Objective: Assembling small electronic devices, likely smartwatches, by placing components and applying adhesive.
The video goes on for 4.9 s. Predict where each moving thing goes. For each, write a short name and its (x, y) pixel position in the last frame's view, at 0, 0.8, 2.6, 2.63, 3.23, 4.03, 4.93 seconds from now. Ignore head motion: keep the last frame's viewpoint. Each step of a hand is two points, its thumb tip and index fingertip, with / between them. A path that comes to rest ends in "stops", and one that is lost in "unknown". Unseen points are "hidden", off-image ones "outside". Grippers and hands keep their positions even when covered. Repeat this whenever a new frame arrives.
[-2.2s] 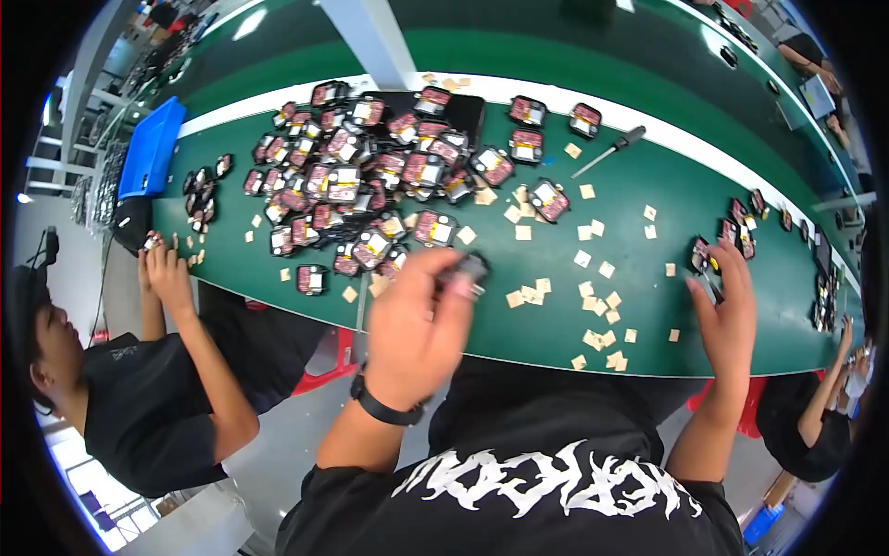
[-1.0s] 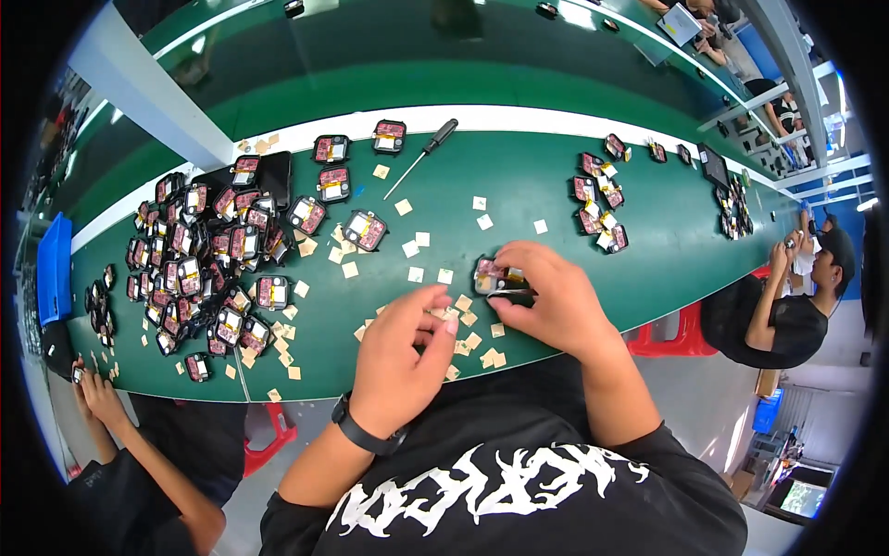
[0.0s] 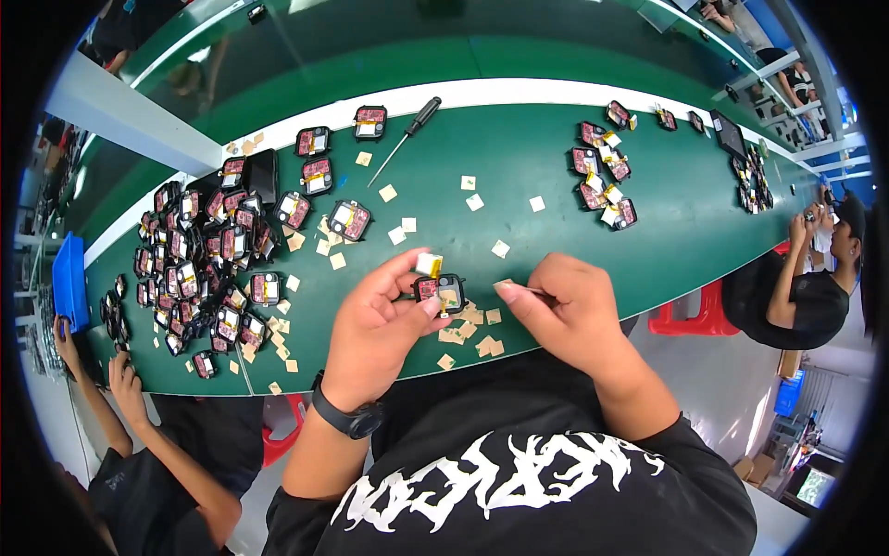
metal tweezers: (531, 291) (465, 300) (474, 308) (476, 308) (483, 294) (485, 272) (477, 283)
left hand: (434, 302)/(427, 252) (435, 303)/(431, 279) (438, 305)/(428, 290) (436, 306)/(428, 291) (434, 305)/(431, 290) (439, 313)/(440, 287) (433, 310)/(444, 287)
right hand: (502, 297)/(537, 302) (479, 316)/(486, 308) (461, 318)/(464, 309) (462, 317)/(464, 309) (456, 308)/(454, 299) stops

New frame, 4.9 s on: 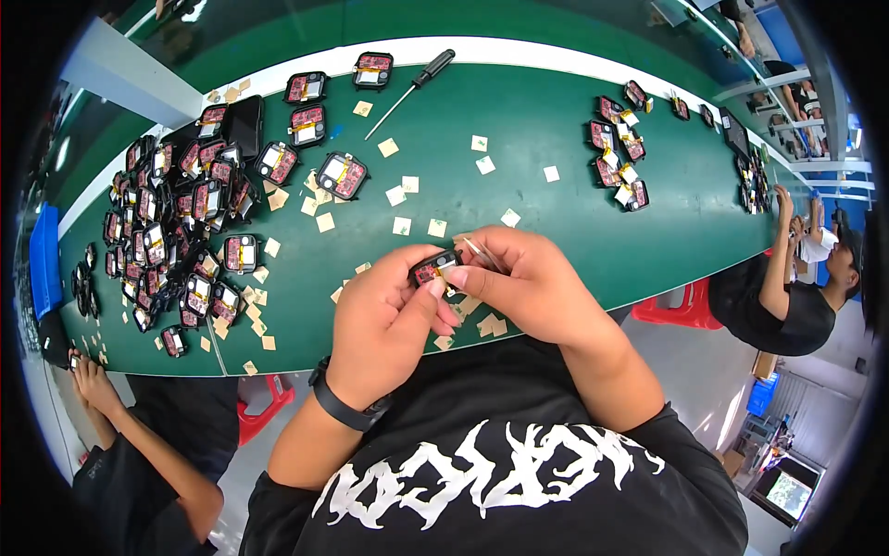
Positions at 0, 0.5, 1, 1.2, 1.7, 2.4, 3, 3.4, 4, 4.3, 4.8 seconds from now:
metal tweezers: (482, 254) (543, 279) (492, 299) (479, 296) (463, 307) (465, 318) (466, 316) (465, 320) (463, 313) (460, 313) (463, 321)
open black smartwatch case: (435, 271) (435, 273) (443, 277) (444, 280) (447, 284) (449, 295) (450, 292) (450, 296) (447, 287) (446, 285) (450, 296)
right hand: (454, 275)/(452, 267) (510, 280)/(523, 279) (517, 307)/(503, 280) (521, 307)/(511, 280) (507, 310)/(497, 288) (506, 323)/(494, 302) (504, 319)/(493, 297) (504, 320)/(491, 300) (505, 318)/(494, 293) (502, 320)/(489, 294) (504, 322)/(492, 301)

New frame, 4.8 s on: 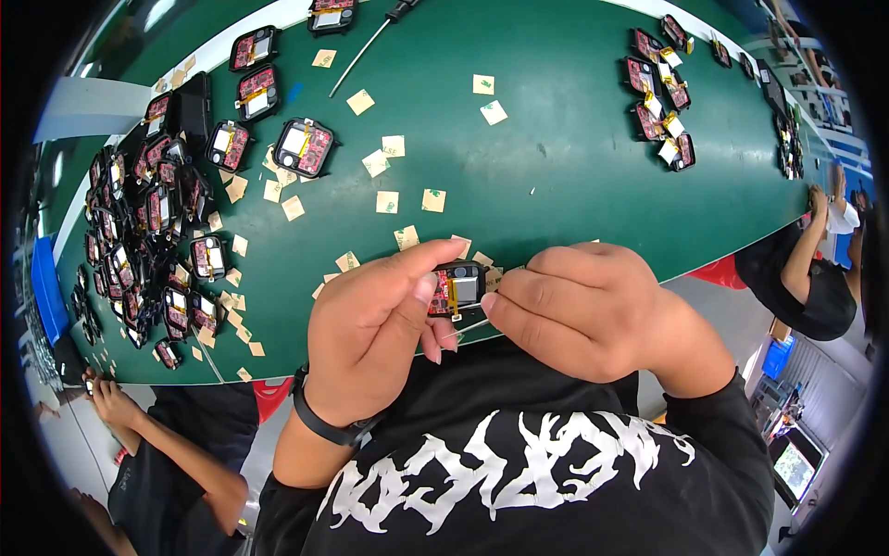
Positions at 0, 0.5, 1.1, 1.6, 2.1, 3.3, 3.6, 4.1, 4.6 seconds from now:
metal tweezers: (474, 317) (486, 287) (485, 300) (475, 300) (475, 300) (655, 42) (663, 118) (477, 293) (485, 261)
open black smartwatch case: (456, 288) (446, 272) (446, 268) (455, 273) (465, 278) (123, 285) hidden hidden hidden
open black smartwatch case: (647, 46) (647, 46) (647, 46) (647, 46) (647, 46) (659, 39) (660, 106) (435, 281) (433, 250)
left hand: (423, 277)/(457, 250) (439, 286)/(450, 237) (419, 286)/(438, 225) (418, 301)/(455, 231) (427, 300)/(467, 233) (124, 292)/(109, 282) (111, 298)/(95, 289) (437, 290)/(437, 215) (441, 272)/(434, 216)
right hand: (524, 315)/(510, 294) (543, 304)/(528, 274) (534, 304)/(526, 282) (531, 313)/(519, 284) (536, 317)/(518, 283) (629, 47)/(651, 36) (605, 145)/(640, 81) (465, 317)/(463, 250) (510, 279)/(518, 264)

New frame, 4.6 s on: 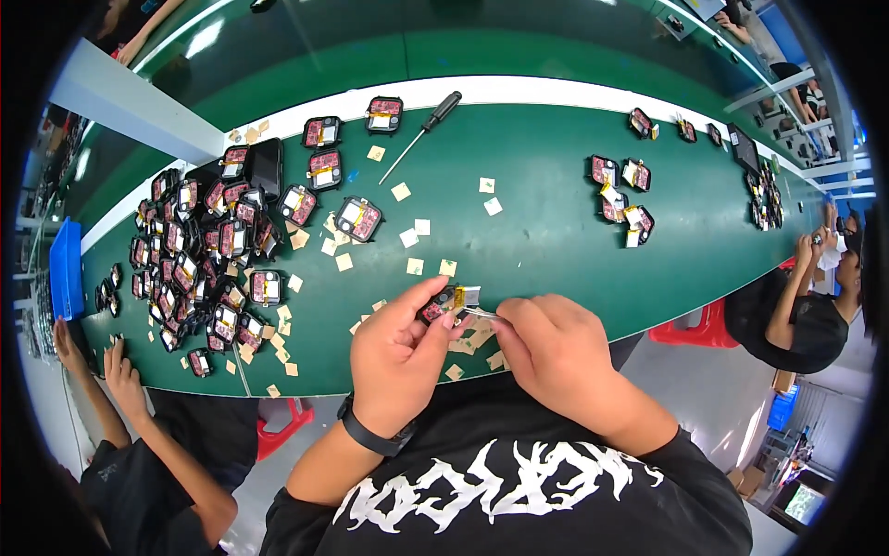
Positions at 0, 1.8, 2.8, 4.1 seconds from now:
metal tweezers: (482, 314) (498, 316) (490, 292) (652, 237)
open black smartwatch case: (444, 304) (444, 311) (444, 311) (204, 331)
left hand: (449, 321)/(446, 280) (449, 322)/(448, 289) (448, 327)/(450, 285) (191, 354)/(180, 343)
right hand: (500, 328)/(506, 316) (466, 320)/(471, 314) (457, 314)/(467, 313) (639, 234)/(660, 203)

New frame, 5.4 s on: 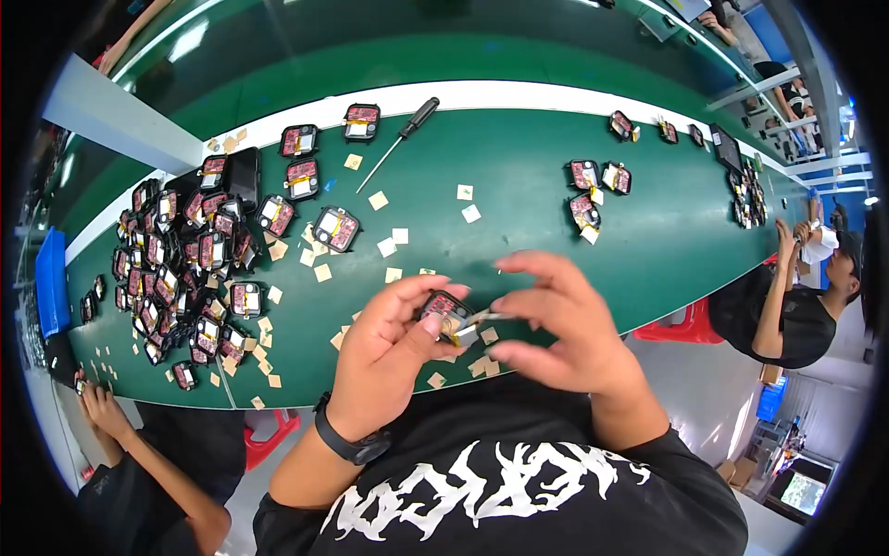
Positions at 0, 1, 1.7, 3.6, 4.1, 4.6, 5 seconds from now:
metal tweezers: (486, 317) (453, 310) (473, 310) (464, 307) (607, 231) (609, 253) (539, 353)
open black smartwatch case: (446, 316) (424, 303) (416, 309) (431, 340) (284, 323) hidden hidden
open black smartwatch case: (583, 211) (583, 211) (583, 211) (583, 211) (583, 211) (578, 228) (481, 315)
left hand: (439, 319)/(448, 280) (417, 313)/(413, 288) (417, 316)/(413, 289) (424, 350)/(441, 320) (276, 331)/(281, 291) (106, 268)/(91, 271) (438, 351)/(433, 279)
right hand: (496, 344)/(507, 311) (472, 326)/(482, 317) (445, 325)/(456, 309) (439, 341)/(461, 340) (582, 232)/(605, 209) (580, 251)/(600, 234) (504, 335)/(524, 310)

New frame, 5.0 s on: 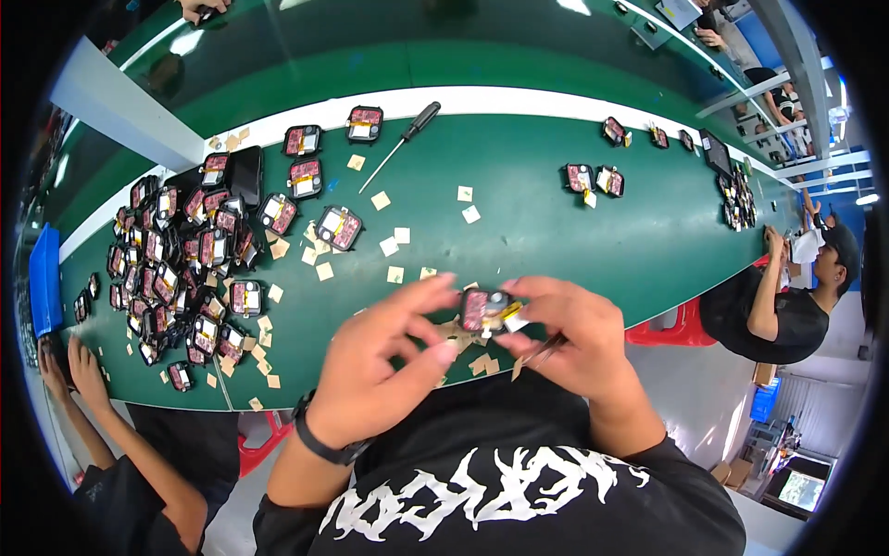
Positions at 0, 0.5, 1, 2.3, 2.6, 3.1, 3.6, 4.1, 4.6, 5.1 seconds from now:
metal tweezers: (539, 349) (531, 310) (471, 316) (500, 344) (503, 337) (494, 328) (482, 294) (504, 291) (629, 198) (532, 247)
open black smartwatch case: (485, 310) (437, 319) (443, 312) (443, 321) (438, 322) (437, 316) (439, 319) (443, 316) (311, 326) (269, 328)
open black smartwatch case: (578, 178) (578, 178) (578, 178) (578, 178) (578, 178) (578, 178) (578, 178) (578, 178) (578, 178) (510, 254)
open black smartwatch case: (610, 181) (610, 181) (610, 181) (610, 181) (610, 181) (610, 181) (610, 181) (610, 181) (610, 181) (531, 230)
left hand: (442, 347)/(436, 278) (431, 330)/(429, 304) (427, 322)/(431, 303) (439, 334)/(443, 301) (438, 332)/(442, 305) (433, 332)/(440, 302) (429, 337)/(442, 305) (449, 336)/(448, 305) (307, 337)/(294, 297) (250, 349)/(239, 299)
right hand: (504, 333)/(524, 307) (500, 312)/(527, 318) (488, 330)/(503, 320) (466, 350)/(470, 327) (468, 341)/(476, 334) (458, 331)/(457, 320) (453, 321)/(467, 314) (455, 315)/(469, 321) (588, 189)/(607, 173) (498, 273)/(518, 220)

